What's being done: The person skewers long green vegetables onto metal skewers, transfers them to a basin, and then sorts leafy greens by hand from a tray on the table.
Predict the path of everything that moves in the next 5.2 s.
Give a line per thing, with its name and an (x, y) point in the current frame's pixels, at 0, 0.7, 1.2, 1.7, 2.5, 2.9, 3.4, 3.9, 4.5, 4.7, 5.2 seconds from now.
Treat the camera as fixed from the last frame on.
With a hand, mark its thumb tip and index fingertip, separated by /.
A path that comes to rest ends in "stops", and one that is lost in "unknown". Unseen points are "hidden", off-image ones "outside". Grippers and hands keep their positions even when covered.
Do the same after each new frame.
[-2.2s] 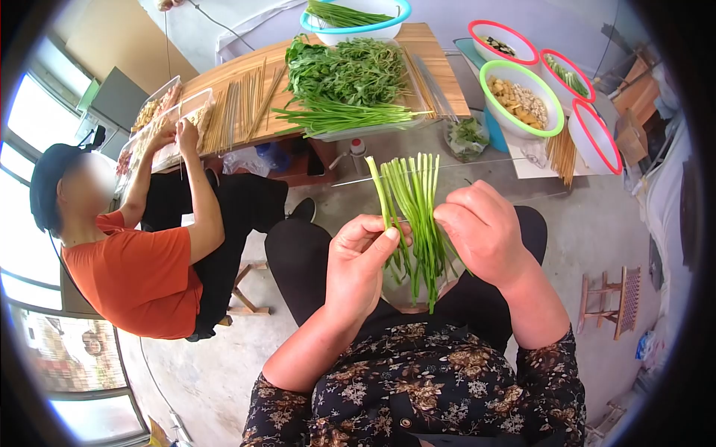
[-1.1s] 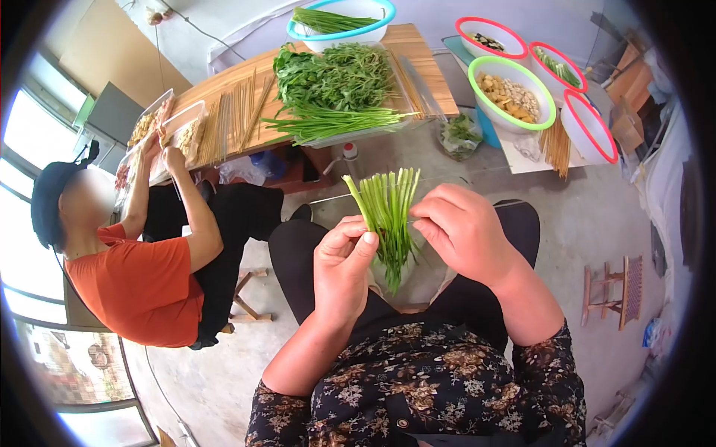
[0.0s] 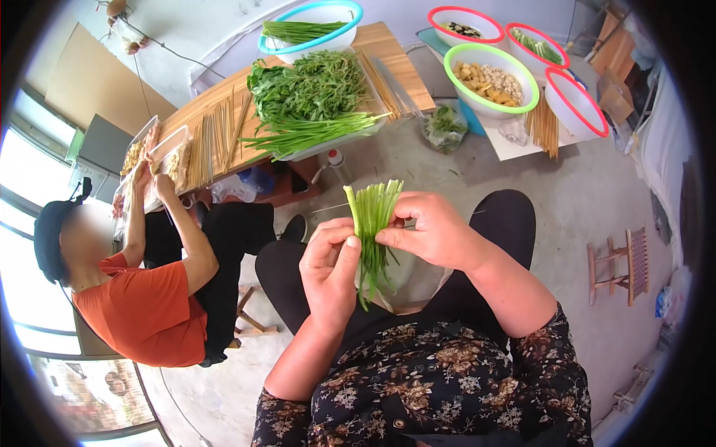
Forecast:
bunch of green chives on metal skewers: (373, 223) (388, 223) (375, 221) (371, 221) (375, 225) (384, 226) (382, 225) (387, 226) (379, 222) (377, 224) (378, 246)
left hand: (356, 238)/(360, 234) (362, 237)/(366, 234) (346, 235)/(349, 228) (349, 236)/(348, 229) (352, 237)/(352, 232) (363, 239)/(365, 238) (356, 238)/(360, 237) (362, 239)/(364, 237) (352, 238)/(355, 233) (349, 235)/(351, 220) (358, 248)/(362, 236)
right hand: (381, 237)/(385, 229) (390, 237)/(385, 225) (401, 234)/(397, 220) (420, 223)/(420, 220) (411, 226)/(412, 220) (391, 238)/(386, 224) (392, 234)/(389, 222) (385, 242)/(383, 224) (400, 236)/(398, 221) (415, 230)/(412, 226) (422, 243)/(423, 239)

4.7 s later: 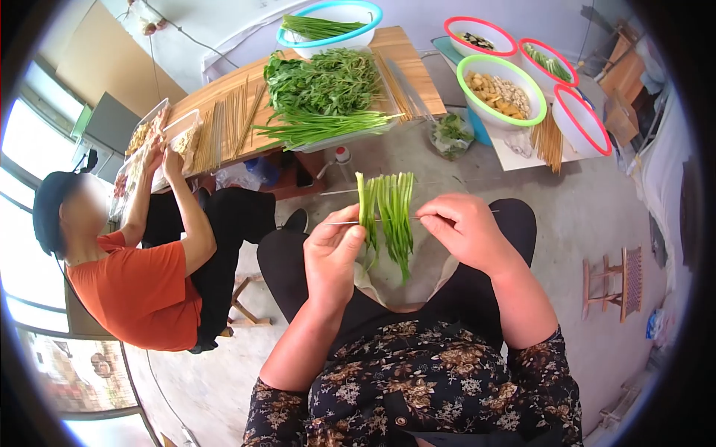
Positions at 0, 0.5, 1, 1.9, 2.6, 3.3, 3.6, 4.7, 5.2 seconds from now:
bunch of green chives on metal skewers: (389, 215) (391, 229) (386, 252) (397, 257) (400, 173) (408, 131) (408, 137) (373, 168) (387, 140)
left hand: (361, 223)/(364, 209) (371, 235)/(375, 224) (388, 269)/(390, 251) (380, 270)/(394, 260) (381, 165)/(396, 174) (395, 120)/(404, 124) (402, 125)/(412, 125) (363, 162)/(369, 160) (342, 154)/(350, 149)
right hand: (425, 223)/(422, 219) (433, 234)/(434, 230) (451, 270)/(451, 266) (449, 271)/(449, 269) (427, 157)/(428, 154) (425, 112)/(425, 110) (434, 121)/(435, 111) (429, 179)/(422, 168) (459, 156)/(431, 136)

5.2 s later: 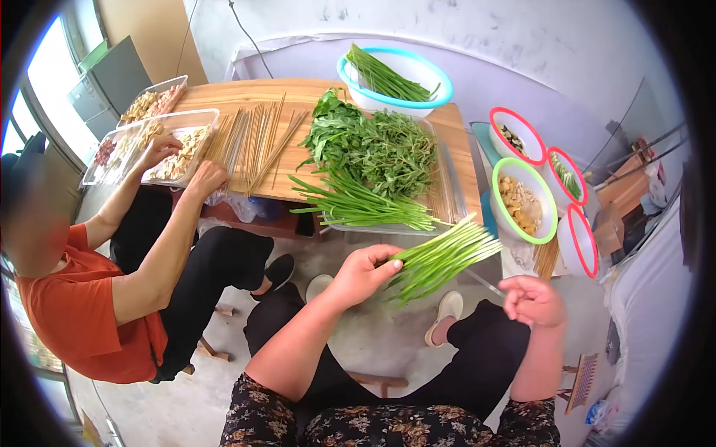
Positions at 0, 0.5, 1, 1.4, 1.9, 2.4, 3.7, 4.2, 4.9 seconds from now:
bunch of green chives on metal skewers: (442, 257) (518, 55) (419, 62) (393, 73) (388, 80) stops
left hand: (400, 264)/(406, 258) (448, 297)/(453, 289) (425, 281)/(426, 282) (434, 277)/(436, 275) (437, 291)/(435, 294) (431, 312)/(429, 314) (441, 277)/(434, 281) (441, 258)/(437, 263) (440, 256)/(437, 263)
right hand: (515, 310)/(500, 285) (559, 103)/(554, 82) (396, 74)/(396, 66) (360, 67)/(372, 65) (431, 132)/(433, 123) (431, 167)/(431, 163) (420, 143)/(426, 140) (438, 123)/(434, 128) (420, 167)/(418, 161)

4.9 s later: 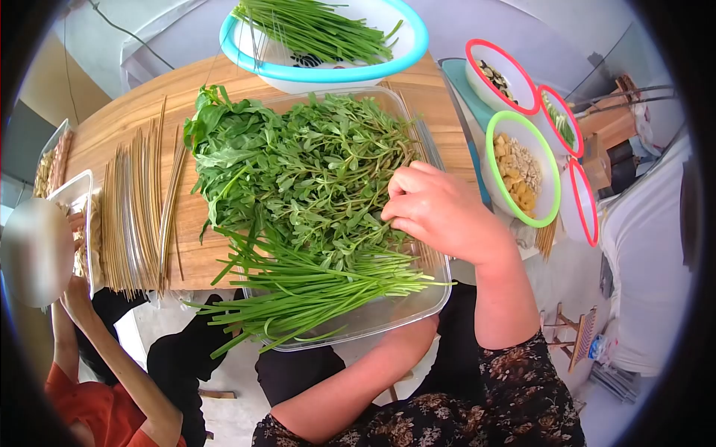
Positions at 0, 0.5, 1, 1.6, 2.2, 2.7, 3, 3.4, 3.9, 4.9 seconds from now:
leafy purslane sprig: hidden hidden (370, 194) (351, 200) (270, 256) (228, 289) (297, 228) (357, 178) (345, 205) hidden
leafy purslane sprig: (364, 212) (375, 160) (356, 146) (339, 138) hidden hidden hidden hidden hidden hidden
left hand: (434, 311)/(431, 311) (435, 313)/(428, 310) (438, 310)/(431, 310) (436, 309)/(434, 305) (423, 337)/(423, 336) (413, 338)/(415, 337) (417, 336)/(413, 333) (431, 321)/(421, 316) (435, 328)/(424, 325) (448, 353)/(451, 347)
right hand: (398, 221)/(392, 209) (418, 172)/(412, 164) (395, 167)/(391, 153) (389, 174)/(390, 157) (313, 247)/(317, 241) (262, 282)/(261, 277) (340, 199)/(342, 192) (403, 167)/(404, 159) (389, 208)/(391, 201) (401, 424)/(394, 403)

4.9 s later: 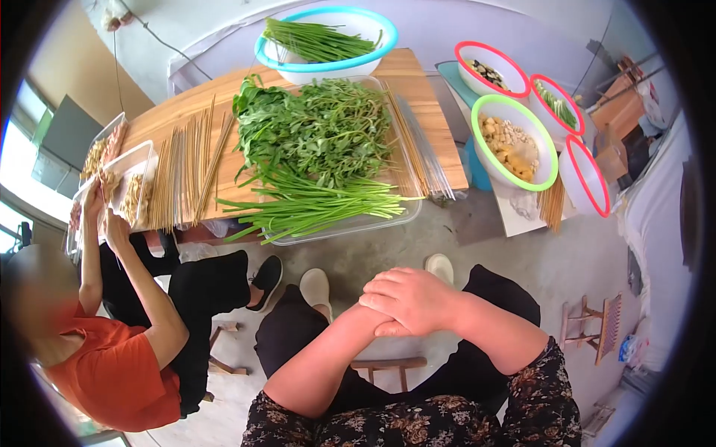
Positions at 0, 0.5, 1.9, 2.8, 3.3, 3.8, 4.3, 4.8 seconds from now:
thin metal skewer: hidden hidden hidden (440, 170) (444, 167) (466, 181) (456, 221) (453, 194)
left hand: (444, 301)/(448, 296) (413, 282)/(413, 278) (433, 326)/(430, 314) (401, 334)/(398, 327) (401, 329)/(398, 323) (450, 271)/(447, 251) (439, 218)/(444, 216) (362, 134)/(363, 126)
right hand: (376, 331)/(367, 300) (408, 323)/(417, 296) (380, 364)/(360, 349) (461, 199)/(463, 200) (467, 189)/(466, 184) (483, 193)/(482, 184) (472, 243)/(480, 241) (479, 202)/(485, 199)

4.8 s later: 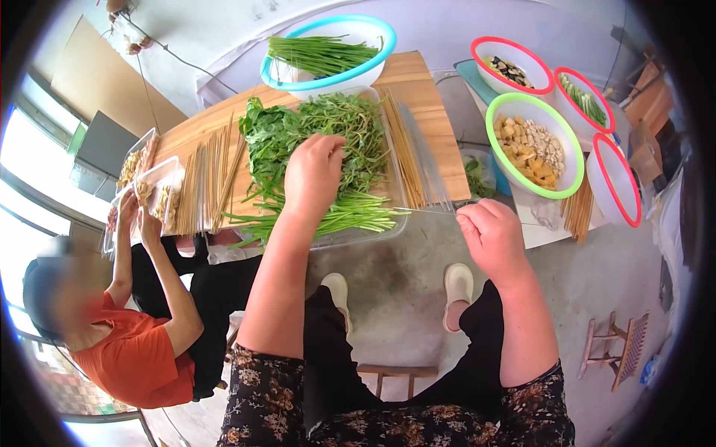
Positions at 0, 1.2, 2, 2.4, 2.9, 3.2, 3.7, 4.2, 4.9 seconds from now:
thin metal skewer: (431, 211) (312, 206) (251, 209) (245, 213) (245, 215) (246, 215) (249, 215) stops
leafy purslane sprig: (345, 145) (282, 166) (218, 184) (212, 192) (210, 192) (211, 193) (214, 192) stops
left hand: (340, 152)/(342, 144) (262, 175)/(264, 157) (209, 189)/(211, 171) (203, 191)/(202, 178) (202, 193)/(201, 181) (203, 192)/(201, 181) (208, 190)/(203, 180) (208, 190)/(205, 181) (209, 189)/(209, 181)
right hand: (460, 219)/(467, 217) (338, 224)/(329, 208) (257, 222)/(254, 206) (251, 225)/(249, 211) (250, 226)/(248, 212) (252, 227)/(250, 213) (254, 227)/(253, 213) (257, 230)/(253, 217) (260, 230)/(257, 216)

